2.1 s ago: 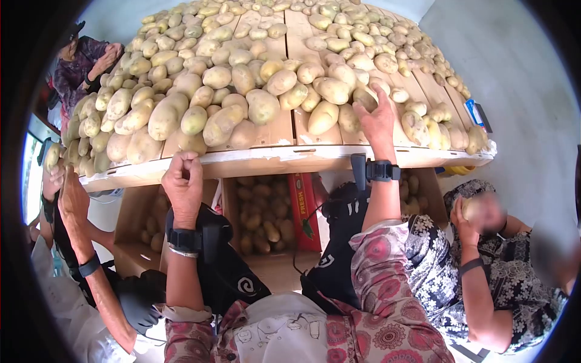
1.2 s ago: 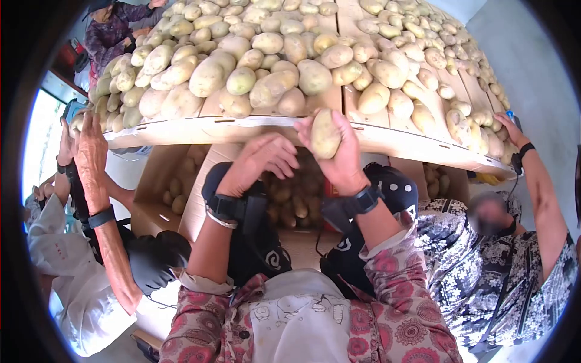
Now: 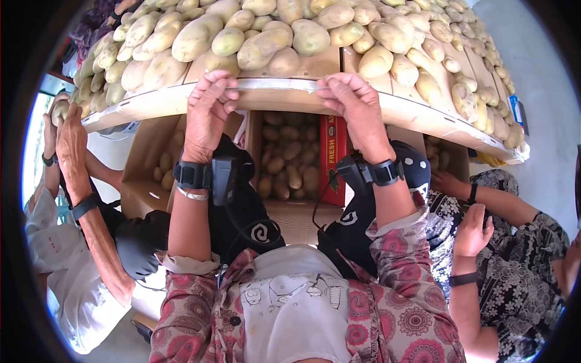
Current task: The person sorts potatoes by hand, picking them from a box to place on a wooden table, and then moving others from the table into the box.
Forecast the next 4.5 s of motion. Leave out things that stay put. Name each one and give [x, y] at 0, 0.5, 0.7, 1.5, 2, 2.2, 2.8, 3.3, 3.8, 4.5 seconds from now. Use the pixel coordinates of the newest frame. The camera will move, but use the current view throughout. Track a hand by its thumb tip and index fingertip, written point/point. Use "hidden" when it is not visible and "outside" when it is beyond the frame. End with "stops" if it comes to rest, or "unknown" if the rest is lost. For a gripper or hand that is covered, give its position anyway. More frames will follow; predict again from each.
plump pale potato: [389, 36] [389, 36] [389, 36] [430, 44] [307, 102] [278, 108] [222, 104] hidden hidden hidden
left hand: [220, 82]/[227, 75] [211, 84]/[198, 99] [210, 89]/[192, 105] [220, 89]/[202, 103] [261, 101]/[280, 115] [252, 95]/[278, 99] [195, 84]/[216, 92] [246, 112]/[251, 111] [234, 99]/[239, 97] [191, 98]/[193, 95]
right hand: [331, 84]/[323, 84] [345, 78]/[341, 89] [375, 59]/[383, 53] [449, 49]/[436, 35] [316, 86]/[310, 69] [278, 104]/[278, 67] [427, 71]/[418, 85] [427, 74]/[419, 83] [416, 69]/[409, 77] [385, 63]/[380, 67]

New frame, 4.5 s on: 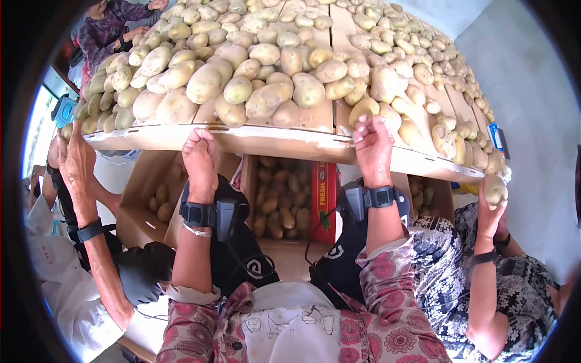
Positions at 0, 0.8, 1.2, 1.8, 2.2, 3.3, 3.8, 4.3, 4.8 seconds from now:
oval tan potato: [330, 71] [350, 64] [372, 161] hidden hidden hidden hidden hidden hidden
greenish yellow potato: [238, 90] [238, 90] [238, 90] [238, 90] [238, 90] [238, 90] [242, 75] [359, 156] [289, 188]
left hand: [206, 139]/[209, 136] [224, 140]/[228, 137] [224, 140]/[227, 137] [206, 142]/[208, 135] [216, 139]/[218, 135] [221, 138]/[224, 130] [218, 139]/[221, 131] [207, 138]/[210, 131] [202, 139]/[208, 133]
right hand: [376, 116]/[372, 120] [344, 73]/[354, 59] [385, 151]/[373, 147] [336, 165]/[325, 162] [349, 166]/[343, 165] [241, 117]/[253, 91] [234, 87]/[246, 63] [371, 139]/[351, 137] [318, 169]/[308, 169]

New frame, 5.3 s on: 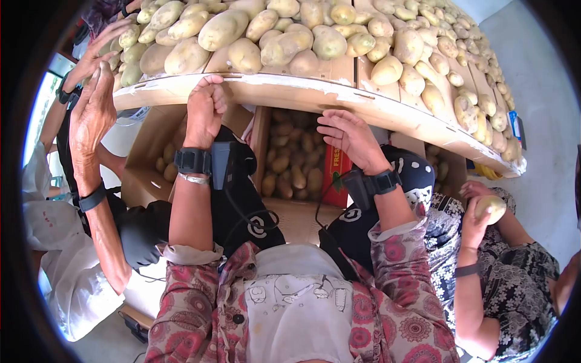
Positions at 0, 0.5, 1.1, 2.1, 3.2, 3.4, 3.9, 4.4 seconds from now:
long yellow potato: [287, 47] [287, 47] [282, 44] [370, 125] [307, 132] [314, 136] hidden hidden
left hand: [214, 84]/[220, 78] [223, 86]/[226, 77] [225, 86]/[228, 78] [219, 85]/[222, 78] [289, 101]/[294, 112] [255, 78]/[266, 86] [253, 78]/[258, 82] [227, 90]/[227, 87]
right hand: [334, 117]/[326, 114] [322, 95]/[316, 97] [284, 60]/[270, 37] [397, 100]/[361, 99] [310, 133]/[305, 119] [314, 137]/[315, 127] [323, 136]/[327, 126] [309, 133]/[316, 134]

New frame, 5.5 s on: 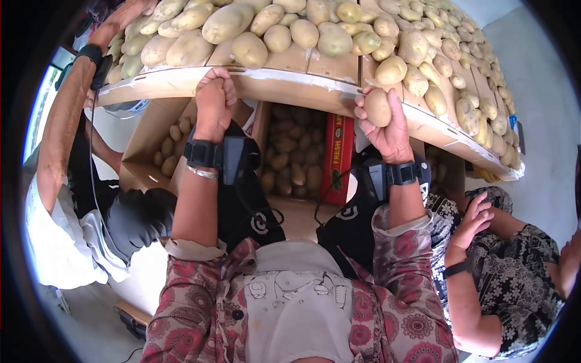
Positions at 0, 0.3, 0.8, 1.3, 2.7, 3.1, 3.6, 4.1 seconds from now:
small brownish potato: [378, 107] [341, 148] hidden hidden hidden hidden hidden hidden
large speckled potato: [228, 23] [228, 23] [228, 23] [228, 23] [263, 69] [314, 182] [294, 141] hidden
left hand: [225, 79]/[227, 74] [224, 79]/[226, 74] [223, 78]/[227, 77] [222, 65]/[215, 52] [236, 52]/[261, 56] [315, 175]/[305, 168] [297, 139]/[291, 138] [254, 79]/[259, 73]
right hand: [394, 89]/[367, 88] [333, 132]/[327, 139] [328, 137]/[329, 132] [313, 144]/[315, 133] [325, 88]/[310, 92] [341, 129]/[332, 125] [393, 84]/[378, 80] [421, 73]/[401, 72]

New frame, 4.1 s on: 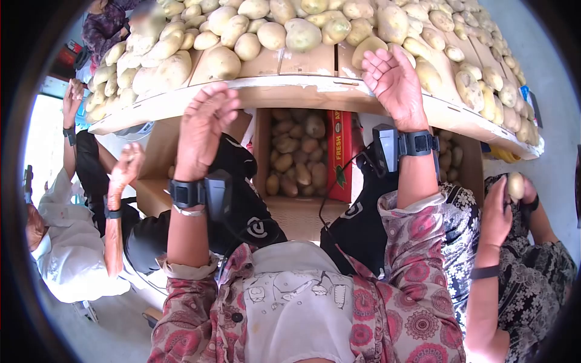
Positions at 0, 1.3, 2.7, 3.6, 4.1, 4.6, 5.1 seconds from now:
oval golden potato: [221, 64] [216, 56] [249, 116] hidden hidden hidden hidden
slender yellow potato: [428, 75] [428, 75] [428, 75] [428, 75] [428, 75] [426, 70] [437, 83]
left hand: [218, 94]/[224, 87] [233, 68]/[209, 43] [252, 109]/[258, 97] [279, 131]/[283, 122] [283, 131]/[287, 120] [284, 135]/[288, 122] [273, 124]/[278, 114]
right hand: [398, 48]/[376, 52] [281, 125]/[277, 120] [394, 39]/[329, 36] [437, 56]/[396, 34] [462, 67]/[459, 63] [415, 78]/[430, 61] [467, 71]/[437, 46]

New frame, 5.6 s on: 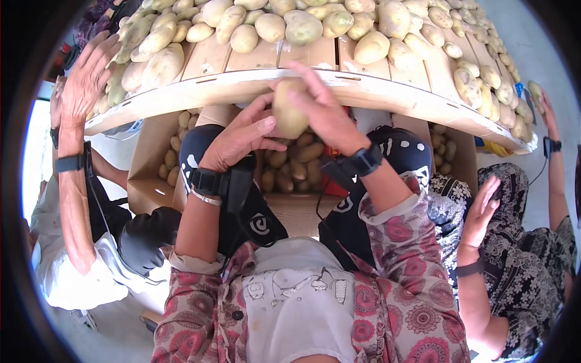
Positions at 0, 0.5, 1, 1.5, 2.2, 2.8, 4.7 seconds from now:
slender yellow potato: [290, 107] [260, 128] hidden hidden hidden hidden hidden
oval cream potato: [401, 55] [401, 55] [401, 55] [401, 55] [404, 56] [443, 72] [297, 132]
left hand: [276, 114]/[288, 105] [263, 136]/[265, 121] [268, 139]/[271, 131] [276, 146]/[278, 132] [287, 148]/[290, 133] [303, 152]/[307, 136] [277, 102]/[290, 102]
right hand: [294, 88]/[284, 71] [348, 61]/[326, 54] [465, 66]/[445, 49] [422, 60]/[429, 53] [396, 64]/[414, 49] [471, 70]/[457, 55] [299, 100]/[284, 111]

